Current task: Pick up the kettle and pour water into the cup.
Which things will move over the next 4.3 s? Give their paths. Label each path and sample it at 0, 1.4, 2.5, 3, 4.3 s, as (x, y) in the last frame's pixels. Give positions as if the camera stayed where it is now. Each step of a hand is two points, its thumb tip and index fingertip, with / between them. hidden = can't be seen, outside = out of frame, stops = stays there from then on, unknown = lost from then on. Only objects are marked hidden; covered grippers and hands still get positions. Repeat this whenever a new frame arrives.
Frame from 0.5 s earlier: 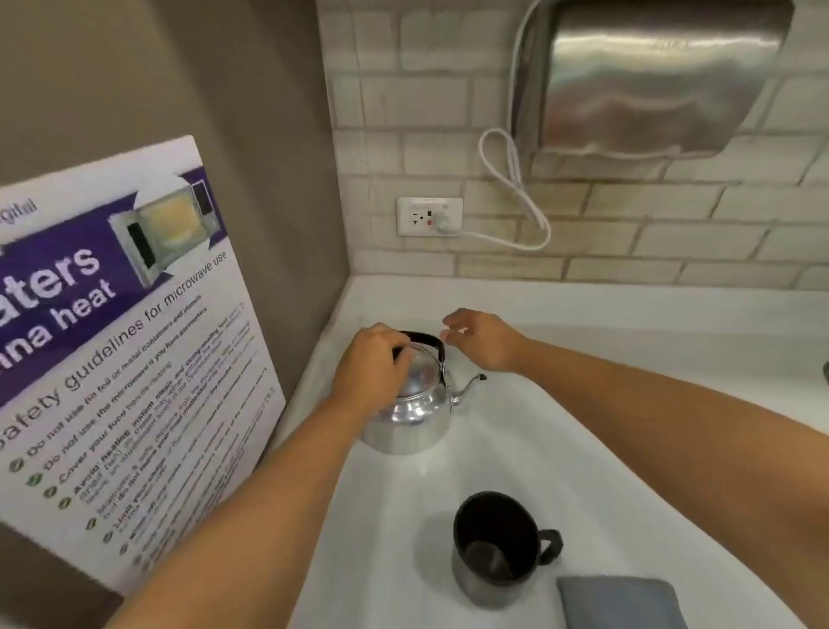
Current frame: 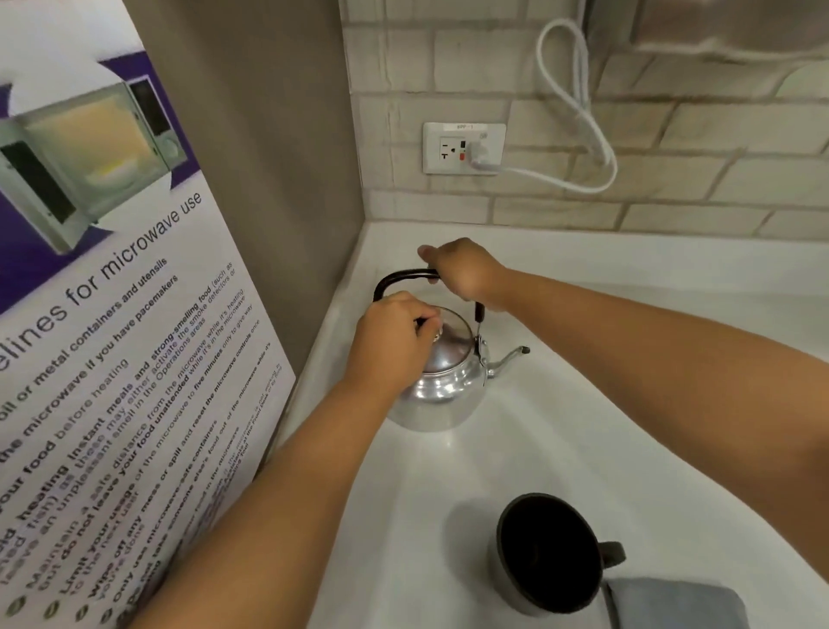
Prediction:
silver kettle with black handle: (438, 374) (407, 487) (437, 538) (418, 485) (414, 496)
left hand: (435, 317)/(439, 313) (334, 304)/(327, 391) (513, 335)/(459, 401) (571, 282)/(491, 336) (460, 316)/(419, 391)
right hand: (423, 248)/(435, 284) (595, 503)/(594, 550) (630, 494)/(633, 555) (629, 493)/(637, 557) (627, 494)/(630, 554)

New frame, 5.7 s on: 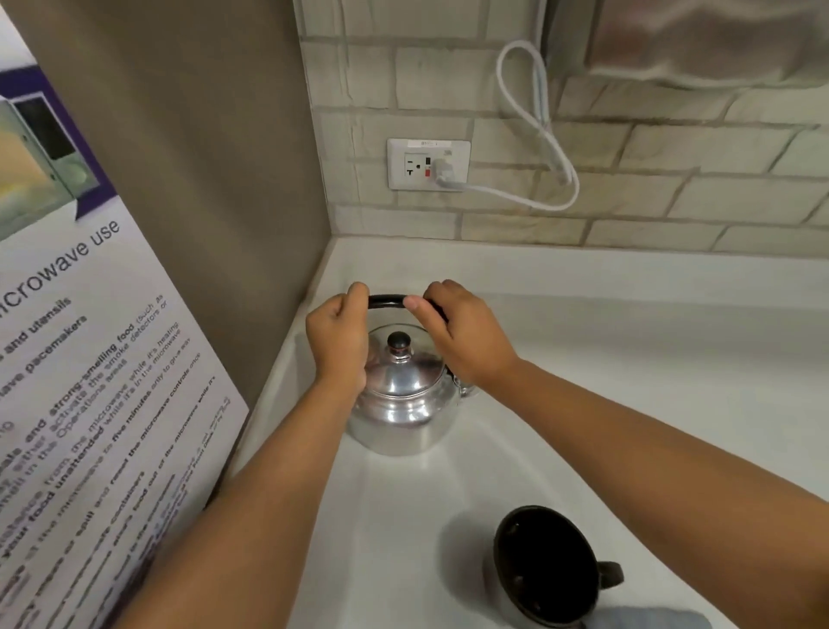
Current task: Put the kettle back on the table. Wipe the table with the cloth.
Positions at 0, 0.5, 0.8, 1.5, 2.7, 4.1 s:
gray folded cloth: (654, 620) (654, 620) (654, 620) (654, 620) outside (374, 530)
left hand: (362, 293)/(350, 323) (375, 279)/(354, 322) (384, 288)/(351, 323) (455, 505)/(431, 507) (413, 560)/(415, 525) (411, 599)/(404, 523)
right hand: (412, 297)/(429, 320) (409, 291)/(423, 313) (413, 296)/(432, 326) (646, 563)/(639, 565) outside outside/(616, 586)

